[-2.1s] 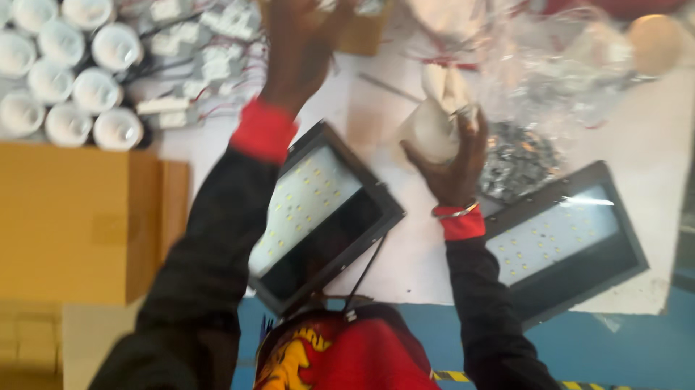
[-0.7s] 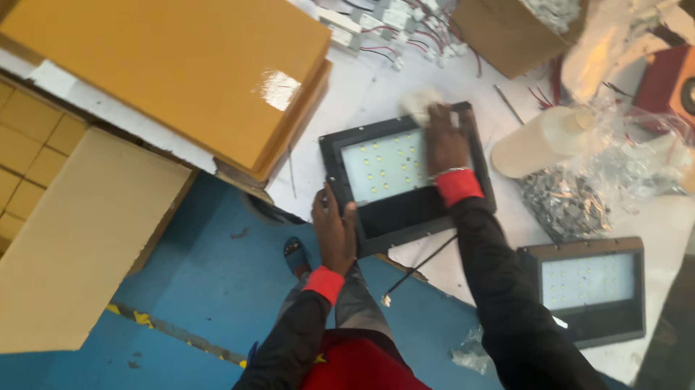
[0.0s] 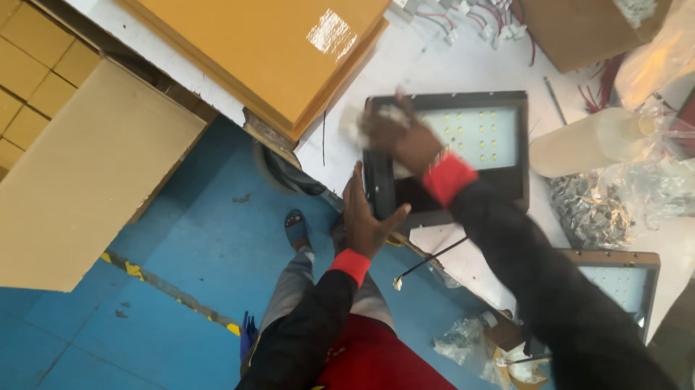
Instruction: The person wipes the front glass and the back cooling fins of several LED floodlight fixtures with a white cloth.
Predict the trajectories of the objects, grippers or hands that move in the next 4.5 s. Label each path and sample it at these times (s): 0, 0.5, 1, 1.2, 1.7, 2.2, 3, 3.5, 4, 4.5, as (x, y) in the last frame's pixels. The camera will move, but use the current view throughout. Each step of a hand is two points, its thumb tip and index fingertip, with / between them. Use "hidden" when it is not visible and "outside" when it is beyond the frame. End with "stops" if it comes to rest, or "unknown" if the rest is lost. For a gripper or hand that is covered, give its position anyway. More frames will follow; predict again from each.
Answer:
black LED floodlight: (451, 160) (463, 154) (458, 145) (456, 135) (461, 146) (463, 140) (470, 140) (473, 142) (461, 147) (453, 142)
white cloth: (354, 125) (510, 151) (452, 170) (510, 137) (535, 95) (417, 188) (376, 218) (396, 209) (534, 195) (577, 213)
left hand: (408, 209)/(355, 167) (385, 182)/(351, 135) (418, 119)/(386, 76) (417, 113)/(386, 68) (402, 101)/(384, 75) (402, 100)/(384, 76) (421, 118)/(393, 80) (415, 120)/(395, 81) (410, 117)/(395, 80) (408, 106)/(400, 68)
right hand: (380, 151)/(360, 141) (483, 188)/(487, 166) (420, 208)/(449, 174) (458, 185)/(476, 166) (473, 152)/(488, 138) (431, 227)/(438, 198) (397, 240)/(400, 226) (419, 227)/(425, 220) (526, 210)/(535, 203) (591, 224)/(591, 209)

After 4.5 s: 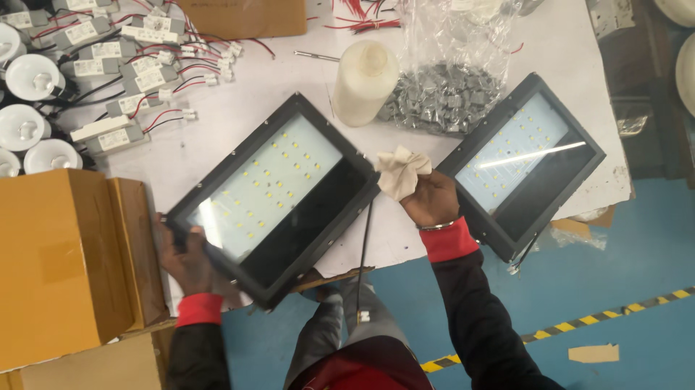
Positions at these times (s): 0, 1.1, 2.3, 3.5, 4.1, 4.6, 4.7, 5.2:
black LED floodlight: (273, 200) (266, 206) (273, 208) (270, 207) (267, 209) (265, 214) (263, 212) (263, 203)
white cloth: (401, 171) (324, 163) (343, 175) (272, 248) (262, 195) (282, 170) (297, 204) (221, 269)
left hand: (198, 228)/(163, 209) (273, 122)/(274, 146) (271, 124)/(272, 150) (199, 214)/(183, 198) (201, 266)/(181, 249) (212, 276)/(186, 255) (242, 295)/(187, 268) (261, 291)/(191, 272)
right hand: (420, 169)/(407, 158) (331, 174)/(316, 158) (348, 164)/(340, 158) (284, 266)/(274, 246) (281, 220)/(273, 207) (291, 187)/(282, 181) (294, 219)/(285, 208) (256, 273)/(244, 263)

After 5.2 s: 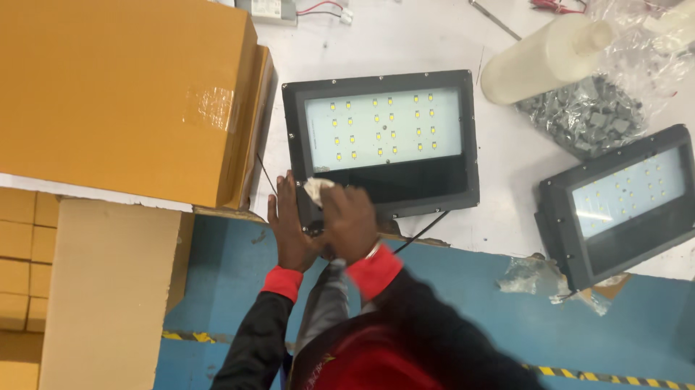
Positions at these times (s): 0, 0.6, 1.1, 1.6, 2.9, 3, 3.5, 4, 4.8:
black LED floodlight: (381, 146) (387, 146) (387, 147) (388, 133) (373, 153) (367, 151) (395, 138) (410, 184) (351, 224)
white cloth: (317, 190) (314, 151) (284, 189) (333, 125) (369, 86) (434, 86) (487, 98) (524, 202) (385, 172)
left hand: (340, 227)/(288, 181) (343, 224)/(288, 181) (342, 221)/(294, 182) (337, 207)/(297, 182) (303, 86)/(281, 88) (302, 83)/(282, 86) (293, 73)/(280, 72) (267, 135)/(279, 131) (244, 214)/(262, 208)
right hand: (346, 208)/(341, 194) (332, 167)/(330, 156) (301, 194)/(289, 179) (359, 143)/(345, 131) (382, 105)/(366, 82) (420, 104)/(411, 84) (485, 117)/(489, 98) (515, 197)/(517, 190) (399, 177)/(395, 166)

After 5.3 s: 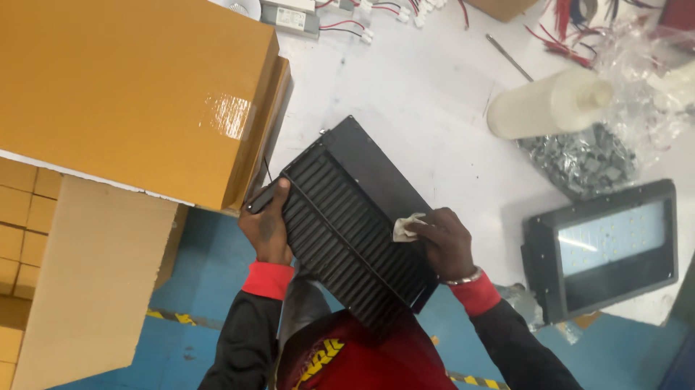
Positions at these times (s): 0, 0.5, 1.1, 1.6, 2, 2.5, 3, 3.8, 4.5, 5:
black LED floodlight: (350, 225) (364, 195) (368, 193) (368, 192) (362, 184) (361, 192) (376, 180) (365, 198) (390, 198) (419, 171)
white cloth: (407, 227) (392, 205) (401, 129) (399, 132) (425, 227) (441, 226) (339, 205) (428, 143) (533, 134) (388, 202)
left hand: (286, 179)/(269, 177) (308, 138)/(293, 143) (305, 137)/(289, 143) (303, 134)/(291, 139) (302, 134)/(289, 138) (310, 134)/(287, 129) (309, 128)/(296, 123) (308, 134)/(297, 134) (334, 159)/(307, 143) (347, 149)/(320, 133)
right hand: (412, 219)/(401, 212) (404, 204)/(390, 197) (425, 144)/(415, 135) (424, 149)/(416, 143) (433, 223)/(422, 217) (446, 234)/(440, 222) (351, 219)/(345, 206) (415, 143)/(425, 145) (514, 159)/(534, 140) (381, 241)/(380, 226)

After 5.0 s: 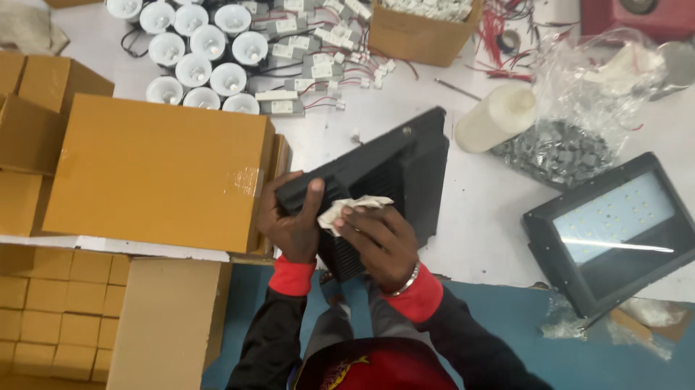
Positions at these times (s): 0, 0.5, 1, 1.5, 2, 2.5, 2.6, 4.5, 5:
black LED floodlight: (375, 186) (371, 181) (373, 182) (395, 226) (386, 201) (386, 200) (384, 197) (403, 184) (391, 192)
white cloth: (350, 211) (363, 193) (467, 286) (469, 288) (459, 247) (463, 253) (494, 245) hidden hidden
left hand: (316, 183)/(297, 178) (311, 182)/(293, 179) (332, 175)/(303, 169) (441, 307)/(447, 298) (430, 282)/(439, 275) (434, 281)/(441, 275) (435, 281)/(441, 276) (375, 195)/(369, 184) (349, 189)/(352, 191)
right hand: (355, 242)/(346, 229) (360, 237)/(356, 223) (470, 283)/(475, 279) (486, 264)/(467, 256) (464, 234)/(453, 233) (475, 251)/(473, 244) (501, 246)/(507, 240) unknown

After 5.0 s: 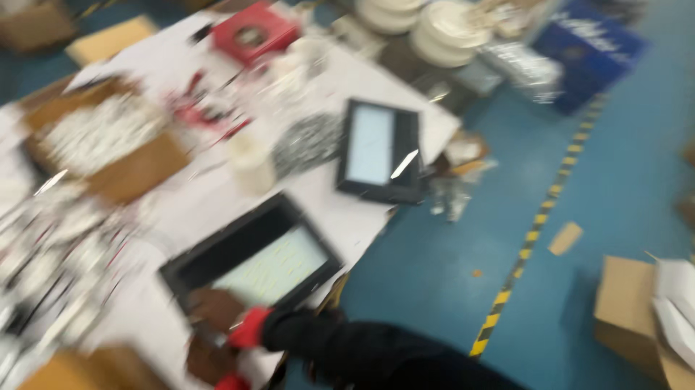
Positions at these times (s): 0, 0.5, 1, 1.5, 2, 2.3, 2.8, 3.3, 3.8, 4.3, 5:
white cloth: hidden (262, 235) (257, 281) (260, 273) (202, 270) (280, 210) (280, 200) (337, 272) (333, 266) (324, 290) (421, 138)
left hand: (217, 299)/(224, 298) (183, 330)/(202, 328) (188, 328)/(201, 323) (186, 327)/(197, 324) (200, 318)/(192, 328) (192, 321)/(195, 330) (192, 318)/(190, 326) (196, 313)/(194, 322) (190, 315)/(194, 321) (189, 318)/(195, 326) (374, 235)/(359, 234)
right hand: (203, 323)/(188, 318) (273, 241)/(259, 237) (258, 298)/(259, 286) (268, 286)/(258, 283) (223, 285)/(205, 272) (288, 220)/(274, 207) (292, 205)/(274, 196) (345, 276)/(332, 269) (333, 275)/(322, 274) (327, 291)/(324, 291) (422, 142)/(419, 134)

